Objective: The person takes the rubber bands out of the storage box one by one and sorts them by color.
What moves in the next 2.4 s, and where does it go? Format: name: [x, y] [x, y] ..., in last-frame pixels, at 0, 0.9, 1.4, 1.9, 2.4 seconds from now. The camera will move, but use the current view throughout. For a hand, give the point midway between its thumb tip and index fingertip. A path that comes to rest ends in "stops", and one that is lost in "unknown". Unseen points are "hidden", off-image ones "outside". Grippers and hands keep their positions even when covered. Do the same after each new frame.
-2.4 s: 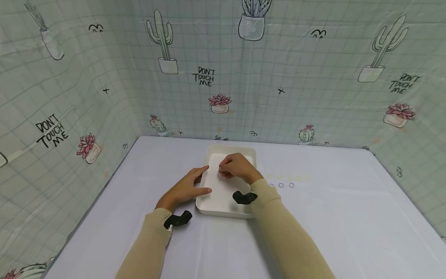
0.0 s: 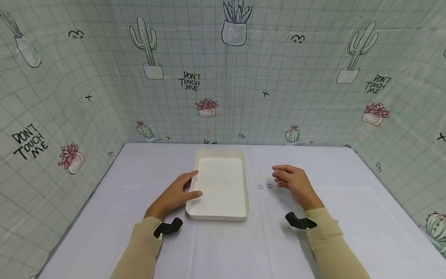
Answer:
small purple rubber band: [273, 171] [293, 178] [287, 182] stops
right hand: [275, 169] [294, 176] [289, 181] stops

